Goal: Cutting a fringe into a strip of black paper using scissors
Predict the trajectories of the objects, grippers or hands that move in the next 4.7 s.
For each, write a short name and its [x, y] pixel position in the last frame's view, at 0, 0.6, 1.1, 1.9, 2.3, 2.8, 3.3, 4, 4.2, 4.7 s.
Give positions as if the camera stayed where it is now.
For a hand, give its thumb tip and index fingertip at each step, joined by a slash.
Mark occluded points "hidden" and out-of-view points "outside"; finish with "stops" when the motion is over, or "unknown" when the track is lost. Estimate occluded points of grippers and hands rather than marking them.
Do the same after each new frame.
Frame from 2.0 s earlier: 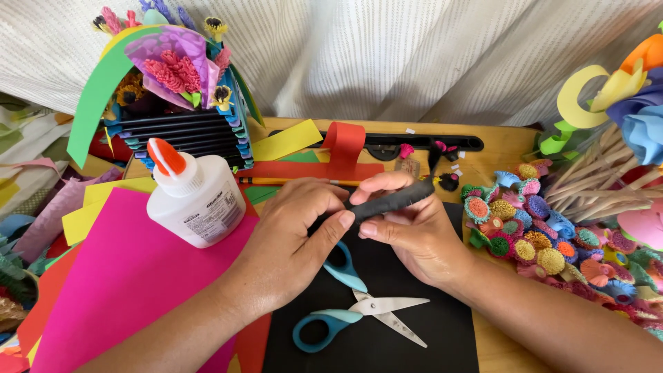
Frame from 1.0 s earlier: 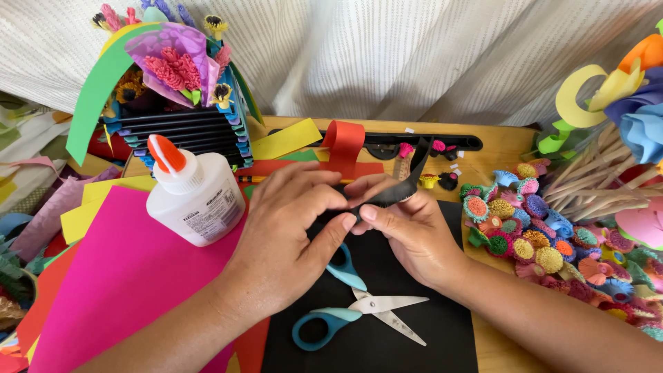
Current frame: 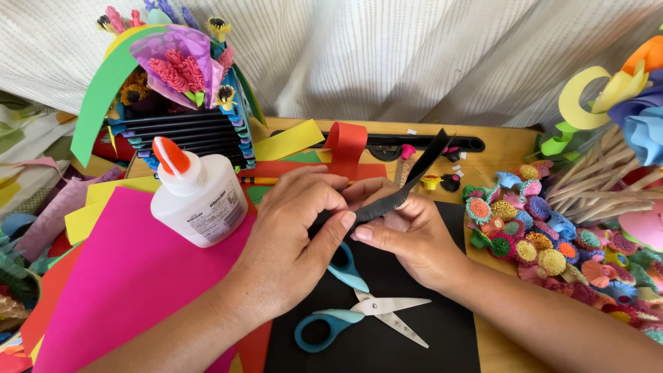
black paper strip: [371, 211] [371, 216] [368, 213] [364, 220] [358, 216] [357, 216] [358, 218] [361, 216] [359, 214] [357, 208]
right hand: [359, 233]/[355, 215] [358, 244]/[353, 219] [370, 232]/[356, 213] [379, 225]/[359, 216] [371, 223]/[357, 209] [372, 220]/[360, 213] [374, 230]/[361, 212] [382, 205]/[363, 210] [381, 208]/[363, 199] [375, 213]/[373, 200]

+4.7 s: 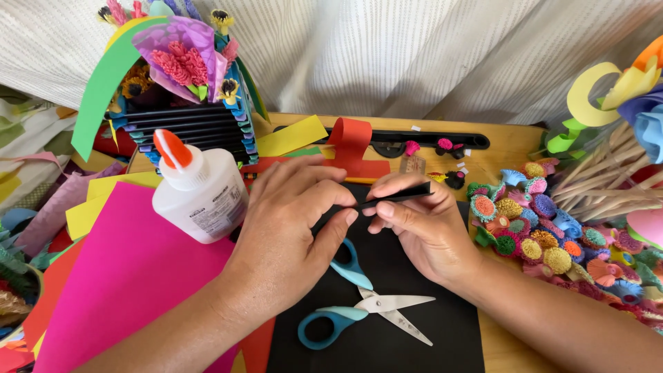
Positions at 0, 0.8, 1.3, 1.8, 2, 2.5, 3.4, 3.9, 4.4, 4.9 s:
black paper strip: [363, 205] [368, 214] [365, 214] [366, 218] [367, 220] [362, 217] [362, 218] [358, 223] [348, 185] [349, 177]
left hand: [352, 215]/[352, 208] [358, 220]/[355, 218] [350, 213]/[350, 217] [337, 208]/[350, 228] [334, 204]/[349, 230] [332, 200]/[343, 221] [355, 227]/[361, 217] [337, 206]/[346, 202] [353, 299]/[347, 299] [335, 302]/[333, 295]
right hand: [381, 210]/[379, 198] [388, 207]/[374, 200] [375, 226]/[375, 210] [398, 188]/[368, 184] [375, 223]/[360, 192] [371, 222]/[359, 194] [372, 225]/[368, 205] [374, 219]/[374, 208] [387, 191]/[385, 180] [392, 185]/[383, 171]

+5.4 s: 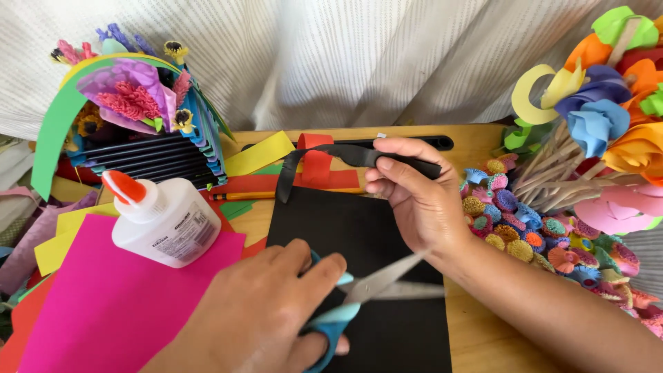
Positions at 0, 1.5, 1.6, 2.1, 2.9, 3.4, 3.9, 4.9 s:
black paper strip: [347, 153] [374, 153] [374, 157] [356, 191] [348, 205] stops
blue-handled scissors: [358, 291] [350, 260] [346, 256] [334, 247] [327, 250] [329, 251] [332, 255] [332, 261]
left hand: [340, 342]/[340, 265] [349, 310]/[362, 235] [347, 306]/[358, 225] [343, 295]/[347, 228] [345, 298]/[346, 237] [344, 299]/[349, 233] [347, 301]/[350, 246] [352, 300]/[344, 277]
right hand: [380, 163]/[380, 145] [398, 167]/[402, 147] [397, 171]/[404, 152] [372, 204]/[377, 184] [366, 220]/[376, 202] stops

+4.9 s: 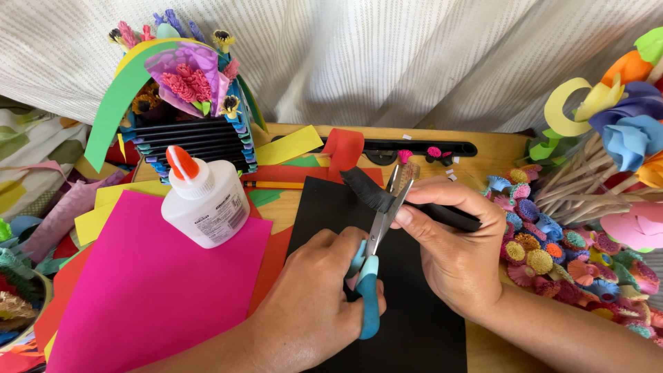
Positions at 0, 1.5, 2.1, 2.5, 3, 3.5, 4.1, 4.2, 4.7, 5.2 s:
left hand: [377, 291]/[371, 269] [376, 294]/[364, 277] [377, 297]/[360, 282] [374, 289]/[360, 279] [372, 288]/[358, 278] [375, 288]/[359, 280] [380, 291]/[365, 283] [382, 299]/[368, 281] [379, 295]/[363, 281] [375, 292]/[363, 281]

